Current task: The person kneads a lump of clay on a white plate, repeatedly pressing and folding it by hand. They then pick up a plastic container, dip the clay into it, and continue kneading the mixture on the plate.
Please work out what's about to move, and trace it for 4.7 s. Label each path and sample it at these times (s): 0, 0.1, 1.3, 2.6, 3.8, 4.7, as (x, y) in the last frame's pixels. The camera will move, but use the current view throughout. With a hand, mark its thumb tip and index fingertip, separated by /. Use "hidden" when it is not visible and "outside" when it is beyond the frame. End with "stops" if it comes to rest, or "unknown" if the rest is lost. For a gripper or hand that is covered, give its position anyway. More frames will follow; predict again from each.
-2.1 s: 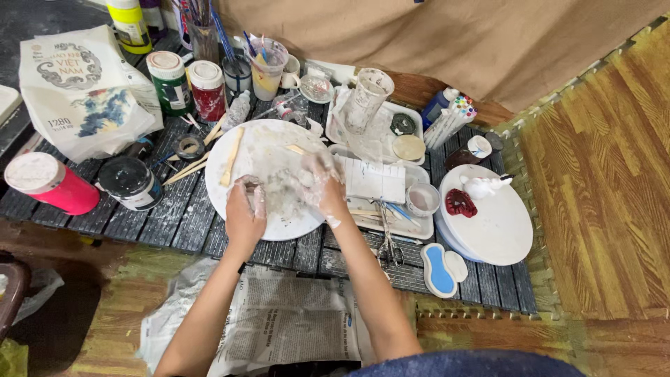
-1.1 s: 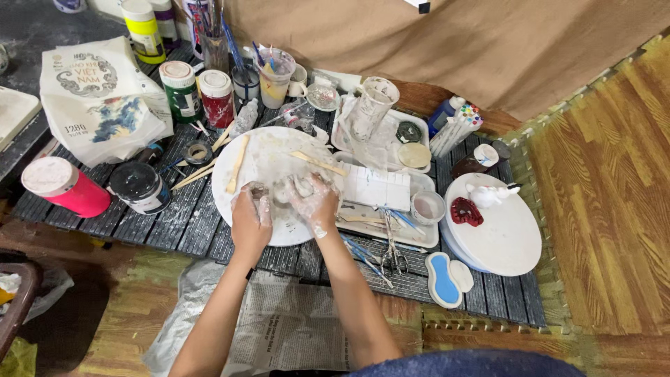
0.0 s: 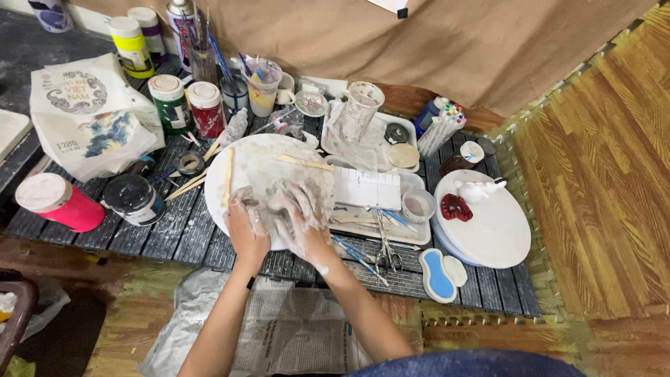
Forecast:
lump of grey clay: (275, 204) (272, 205) (273, 196) (283, 205) (290, 188) (250, 204)
round white clay-smeared turntable plate: (269, 192) (269, 192) (269, 192) (269, 192) (269, 192) (242, 189)
left hand: (255, 206)/(248, 189) (256, 207)/(247, 188) (254, 208)/(240, 187) (248, 206)/(236, 188) (304, 201)/(289, 177) (251, 215)/(234, 193)
right hand: (280, 216)/(288, 191) (274, 212)/(282, 183) (296, 188)/(301, 168) (279, 197)/(292, 177) (319, 207)/(320, 194) (283, 230)/(289, 216)

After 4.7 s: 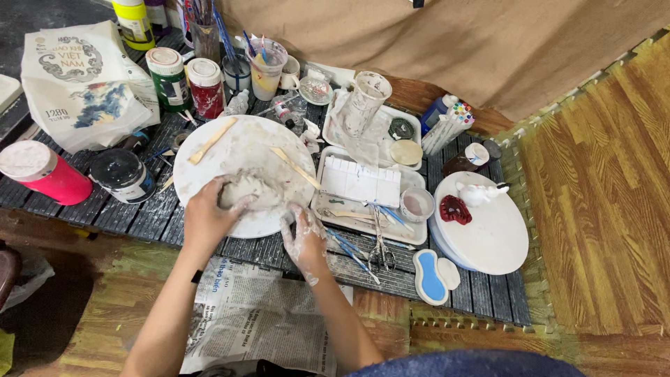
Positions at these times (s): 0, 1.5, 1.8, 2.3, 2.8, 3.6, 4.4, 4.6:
lump of grey clay: (252, 192) (188, 169) (199, 164) (204, 165) (207, 171) (259, 192) (248, 199) (252, 194)
left hand: (253, 203)/(237, 179) (162, 167)/(186, 146) (174, 162)/(187, 145) (183, 162)/(193, 146) (185, 166)/(198, 150) (246, 179)/(251, 171) (182, 193)/(215, 152) (178, 194)/(201, 152)
right hand: (284, 220)/(291, 206) (260, 217)/(269, 179) (264, 203)/(272, 184) (274, 187)/(288, 174) (302, 182)/(309, 177) (254, 188)/(260, 168) (236, 220)/(237, 184) (225, 208)/(243, 169)

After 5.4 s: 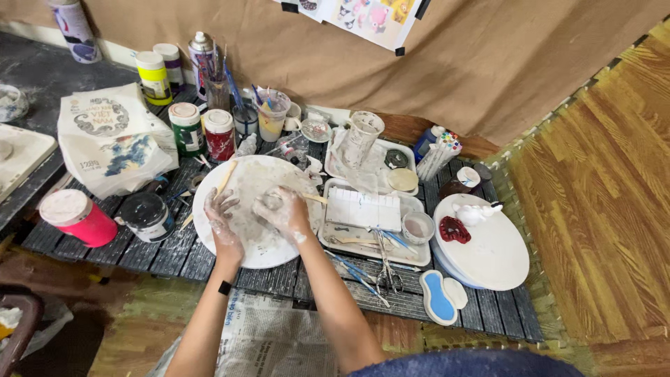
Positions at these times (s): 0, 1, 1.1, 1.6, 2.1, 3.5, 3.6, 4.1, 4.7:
lump of grey clay: (271, 204) (270, 205) (270, 207) (290, 222) (290, 221) (290, 215) (290, 216) (279, 222) (293, 216)
left hand: (216, 218)/(215, 191) (212, 217)/(228, 197) (213, 216)/(230, 198) (218, 215)/(240, 201) (225, 210)/(249, 205) (242, 210)/(257, 211) (243, 210)/(256, 211) (249, 211)/(260, 212) (255, 211)/(266, 212)
right hand: (254, 207)/(265, 199) (258, 201)/(262, 192) (257, 200)/(262, 192) (278, 223)/(288, 221) (296, 213)/(300, 203) (285, 209)/(296, 196) (284, 208)/(297, 198) (279, 222)/(312, 185) (285, 225)/(298, 194)

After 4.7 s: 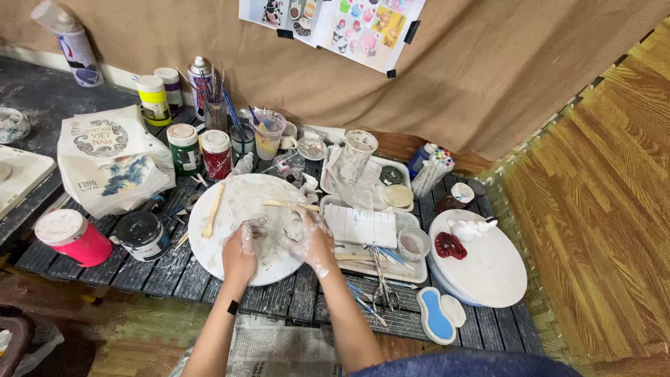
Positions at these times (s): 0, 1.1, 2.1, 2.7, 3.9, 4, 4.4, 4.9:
lump of grey clay: (287, 230) (243, 240) (301, 261) (297, 270) (276, 265) (288, 262) (297, 278) (288, 268)
left hand: (248, 226)/(259, 226) (256, 239)/(244, 224) (275, 263)/(268, 233) (302, 280)/(305, 250) (240, 259)/(257, 222) (244, 265)/(265, 221) (307, 267)/(308, 250) (267, 265)/(278, 236)
right hand: (280, 239)/(293, 207) (273, 256)/(283, 218) (330, 243)/(314, 240) (322, 252)/(292, 241) (301, 249)/(278, 239) (320, 242)/(289, 235) (322, 248)/(294, 245) (315, 255)/(294, 245)

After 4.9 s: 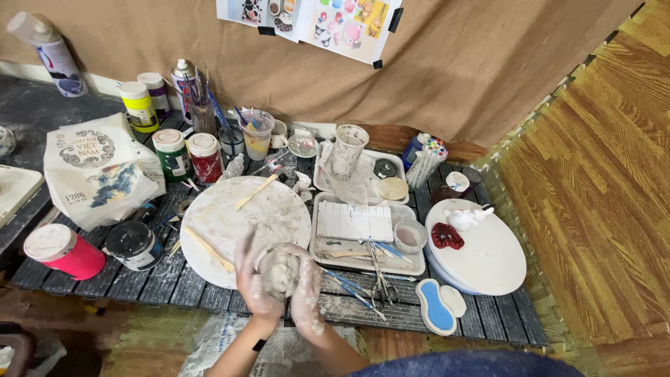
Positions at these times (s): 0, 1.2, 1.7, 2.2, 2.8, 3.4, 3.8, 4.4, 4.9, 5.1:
lump of grey clay: (280, 272) (289, 270) (290, 268) (292, 280) (275, 260) (295, 275) (295, 266) (310, 265) (335, 249) (327, 247)
left hand: (256, 271)/(268, 241) (265, 254)/(281, 239) (292, 287)/(285, 239) (294, 272)/(295, 244) (239, 250)/(263, 234) (296, 277)/(302, 249) (264, 250)/(279, 238) (292, 278)/(285, 245) (271, 289)/(261, 260) (250, 278)/(237, 251)
right hand: (308, 257)/(286, 249) (298, 268)/(294, 238) (310, 245)/(282, 241) (297, 257)/(290, 254) (297, 263)/(290, 236) (318, 245)/(286, 243) (306, 264)/(301, 247) (336, 251)/(314, 253) (367, 250)/(350, 232) (356, 244)/(340, 228)

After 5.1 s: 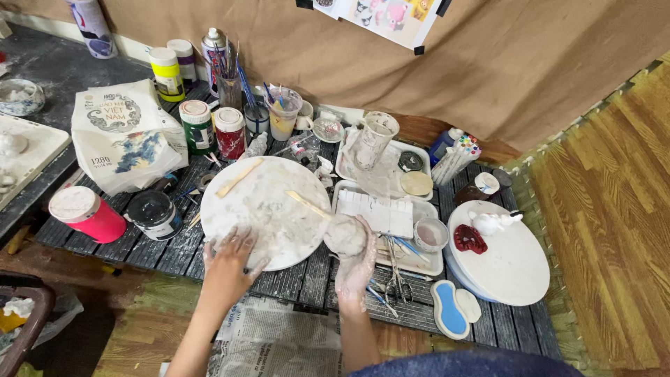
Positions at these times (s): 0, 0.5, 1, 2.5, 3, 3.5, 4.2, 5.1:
lump of grey clay: (344, 236) (327, 186) (308, 178) (297, 168) (297, 168) (297, 168) (303, 172) (296, 171)
wooden sculpting knife: (311, 205) (311, 205) (311, 205) (311, 205) (311, 205) (318, 214) (319, 212) (284, 196)
left hand: (265, 259)/(253, 231) (262, 241)/(244, 211) (256, 235)/(245, 210) (306, 258)/(306, 242) (303, 250)/(302, 236) (298, 197)/(295, 184) (300, 193)/(307, 162) (236, 231)/(226, 206)
right hand: (376, 237)/(360, 218) (326, 182)/(326, 174) (309, 186)/(314, 176) (355, 210)/(325, 199) (357, 212)/(324, 202) (383, 215)/(353, 206) (368, 220)/(348, 217) (302, 206)/(304, 200)

